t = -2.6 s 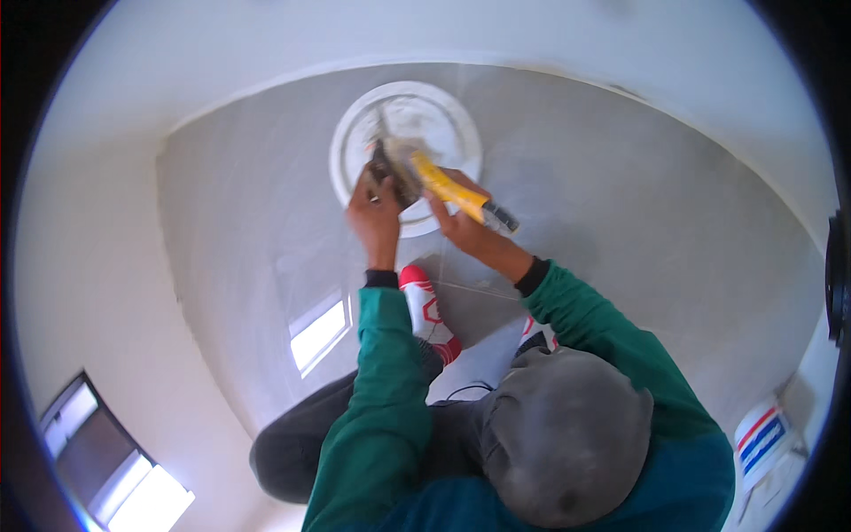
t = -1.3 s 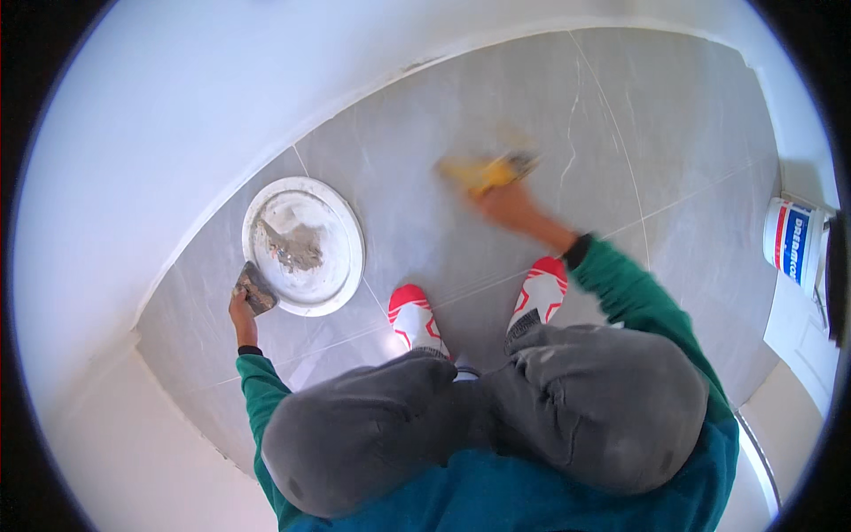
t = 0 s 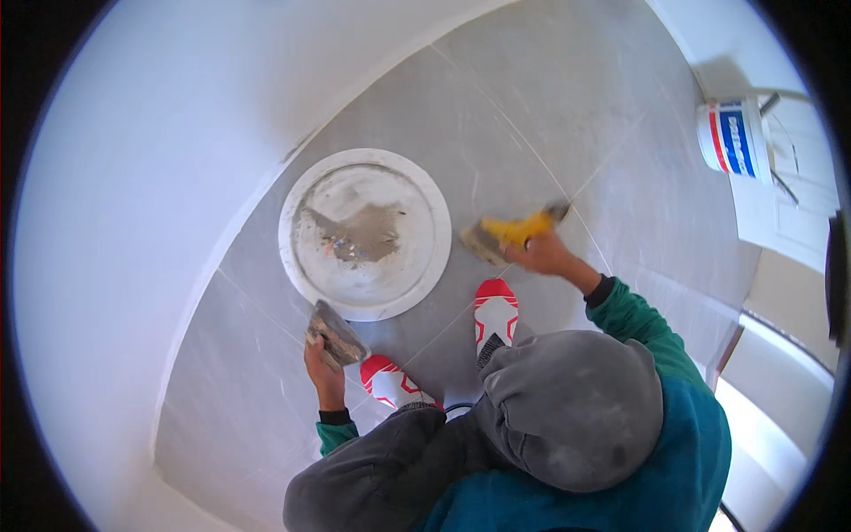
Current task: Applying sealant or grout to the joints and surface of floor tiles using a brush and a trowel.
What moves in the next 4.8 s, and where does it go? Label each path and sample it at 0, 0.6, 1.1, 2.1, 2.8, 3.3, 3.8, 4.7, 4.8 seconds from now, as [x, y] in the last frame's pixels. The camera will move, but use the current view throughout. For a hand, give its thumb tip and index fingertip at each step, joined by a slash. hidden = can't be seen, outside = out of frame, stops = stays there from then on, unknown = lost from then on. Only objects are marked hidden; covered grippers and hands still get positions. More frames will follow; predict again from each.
yellow-handled paint brush: [512, 231] [537, 236] [663, 332] [571, 132] [653, 290] [622, 400] [566, 290] [634, 278] [617, 154]
flat metal scraper: [336, 335] [351, 329] [325, 281] [383, 337] [564, 295] [561, 221] [580, 156] [573, 296] [563, 296]
left hand: [318, 341]/[319, 326] [331, 333]/[336, 320] [323, 292]/[325, 281] [364, 342]/[360, 337] [564, 315]/[575, 300] [552, 229]/[553, 218] [579, 167]/[566, 158] [557, 300]/[576, 293] [559, 315]/[573, 307]
right hand: [512, 225]/[514, 209] [532, 250]/[539, 238] [652, 337]/[656, 336] [555, 142]/[565, 135] [647, 287]/[648, 274] [617, 396]/[617, 390] [558, 305]/[555, 311] [626, 272]/[627, 276] [614, 171]/[615, 173]

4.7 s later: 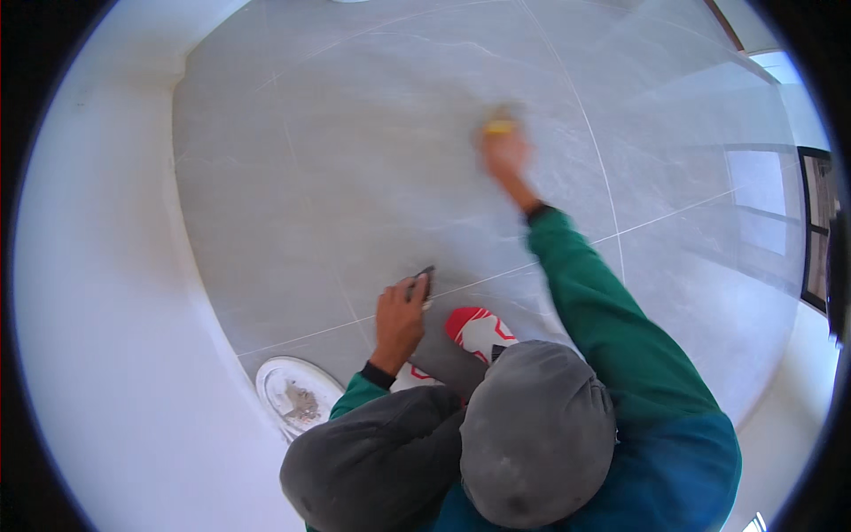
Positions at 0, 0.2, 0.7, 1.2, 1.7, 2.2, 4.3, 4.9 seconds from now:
yellow-handled paint brush: [500, 126] [291, 151] [625, 175] [290, 216] [514, 151] [257, 206] [342, 90] [526, 201]
flat metal scraper: [422, 282] [420, 289] [217, 280] [338, 324] [321, 320] [302, 343] [297, 383] [314, 290]
left hand: [411, 307]/[417, 279] [439, 303]/[443, 279] [224, 286]/[217, 276] [353, 331]/[344, 309] [338, 335]/[329, 310] [318, 367]/[304, 339] [302, 395]/[292, 380] [294, 281]/[299, 276]
right hand: [483, 138]/[493, 135] [308, 161]/[320, 148] [613, 180]/[613, 174] [285, 240]/[292, 229] [497, 161]/[500, 134] [262, 235]/[257, 222] [317, 134]/[318, 113] [504, 233]/[500, 206]

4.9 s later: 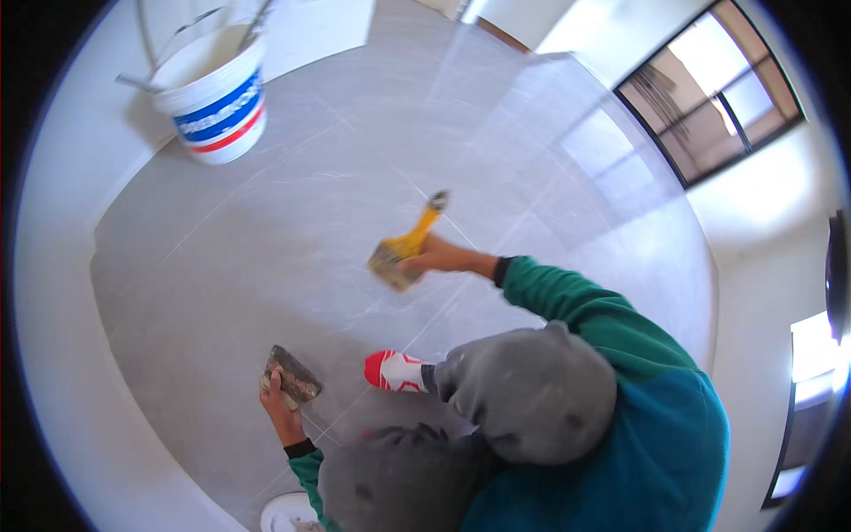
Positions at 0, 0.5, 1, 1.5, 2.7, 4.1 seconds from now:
yellow-handled paint brush: [408, 245] [648, 289] [627, 244] [495, 169] [487, 158] [489, 205]
flat metal scraper: [293, 375] [306, 364] [338, 367] [516, 463] [413, 405] [409, 403]
left hand: [275, 371]/[277, 369] [294, 361]/[299, 330] [337, 344]/[305, 323] [521, 446]/[457, 413] [433, 398]/[392, 401] [427, 393]/[385, 397]
right hand: [404, 267]/[395, 258] [638, 293]/[633, 290] [615, 247]/[621, 253] [489, 172]/[485, 182] [436, 202]/[443, 204] [461, 231]/[467, 236]

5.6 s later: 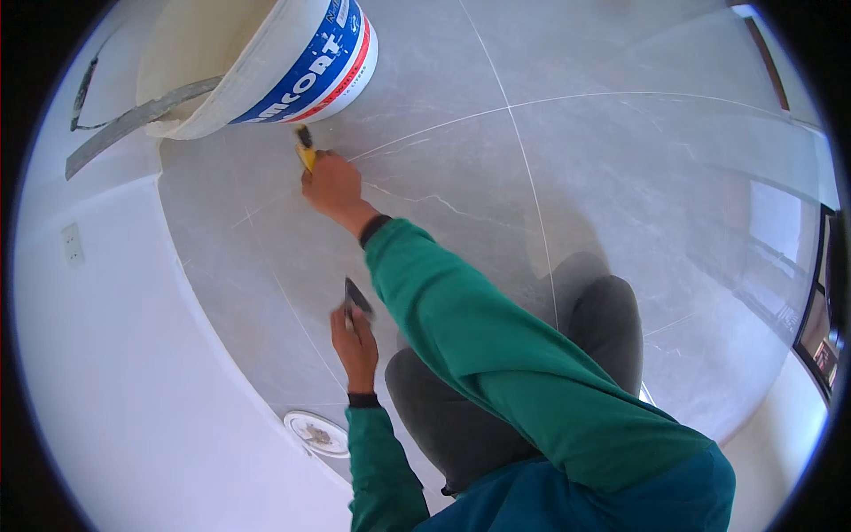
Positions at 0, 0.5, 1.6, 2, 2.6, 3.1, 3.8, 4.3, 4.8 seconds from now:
yellow-handled paint brush: [307, 154] [425, 124] [495, 78] [696, 116] [510, 21] [514, 95] [515, 118] [512, 139] [539, 109]
flat metal scraper: [356, 299] [405, 350] [439, 317] [398, 319] [185, 304] [139, 250] hidden hidden hidden
white bucket with blue and red label: [266, 64] [266, 64] [266, 64] [266, 64] [266, 64] [209, 97] [209, 118] [276, 20] outside
left hand: [357, 310]/[352, 305] [393, 351]/[392, 354] [422, 314]/[420, 315] [380, 313]/[383, 314] [162, 237]/[178, 239] [149, 160]/[145, 146] [90, 136]/[76, 156] unknown
right hand: [311, 173]/[319, 166] [428, 139]/[436, 135] [505, 101]/[505, 95] [681, 115]/[685, 126] [508, 14]/[494, 25] [495, 98]/[503, 111] [504, 120]/[501, 127] [501, 138]/[497, 147] [526, 105]/[529, 100]

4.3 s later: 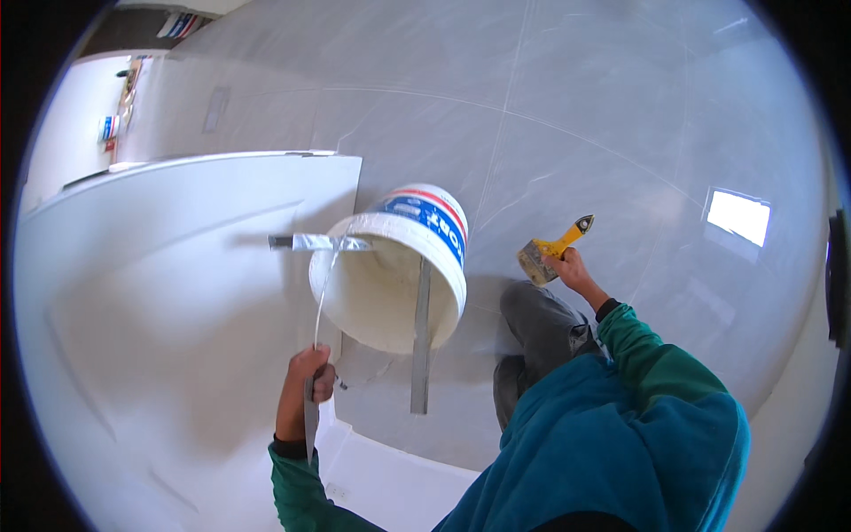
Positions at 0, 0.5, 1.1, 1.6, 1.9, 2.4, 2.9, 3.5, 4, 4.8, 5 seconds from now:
yellow-handled paint brush: [553, 250] [562, 210] [453, 226] [572, 116] [519, 141] [381, 327] [380, 317] [467, 199] [384, 292] [389, 341] [408, 325]
flat metal scraper: [311, 419] [239, 291] [201, 368] [436, 429] [495, 458] [468, 444] [482, 418] [474, 405] [462, 415] stops
white bucket with blue and red label: [392, 270] [359, 211] [350, 123] stops
left hand: [321, 348]/[319, 362] [265, 230]/[268, 238] [196, 303]/[219, 280] [425, 420]/[434, 425] [491, 456]/[493, 454] [458, 450]/[460, 442] [474, 428]/[475, 420] [467, 414]/[465, 397] [453, 424]/[450, 405] [463, 426]/[460, 401] [460, 422]/[457, 397]
right hand: [547, 259]/[547, 255] [553, 214]/[553, 204] [465, 236]/[465, 229] [574, 127]/[565, 112] [511, 153]/[523, 146] [385, 337]/[388, 328] [388, 323]/[390, 318] [462, 212]/[478, 198] [393, 305]/[399, 296] [396, 348]/[393, 340] [413, 335]/[409, 322]

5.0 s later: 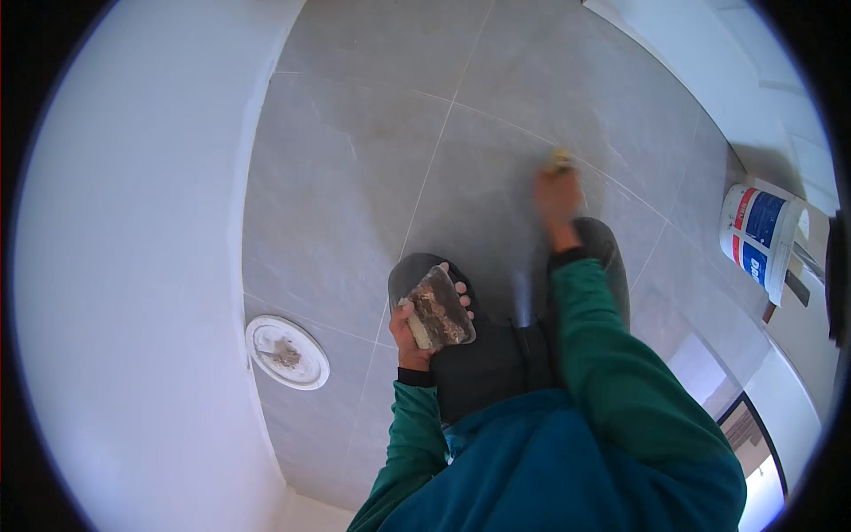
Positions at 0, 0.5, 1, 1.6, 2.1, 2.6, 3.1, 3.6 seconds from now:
yellow-handled paint brush: [560, 162] [539, 202] [548, 234] [691, 174] [696, 145] [561, 28] [673, 94] [686, 142]
flat metal scraper: [439, 309] [438, 311] [434, 318] [435, 309] [451, 300] [468, 22] hidden outside
left hand: [409, 301]/[445, 266] [408, 303]/[453, 266] [404, 309]/[451, 274] [397, 298]/[437, 265] [425, 285]/[449, 269] outside unknown
right hand: [539, 167]/[558, 162] [520, 198]/[531, 195] [529, 234]/[544, 227] [679, 163]/[676, 162] [697, 135]/[693, 139] [551, 18]/[553, 29] [669, 99]/[669, 103] [679, 146]/[687, 145]

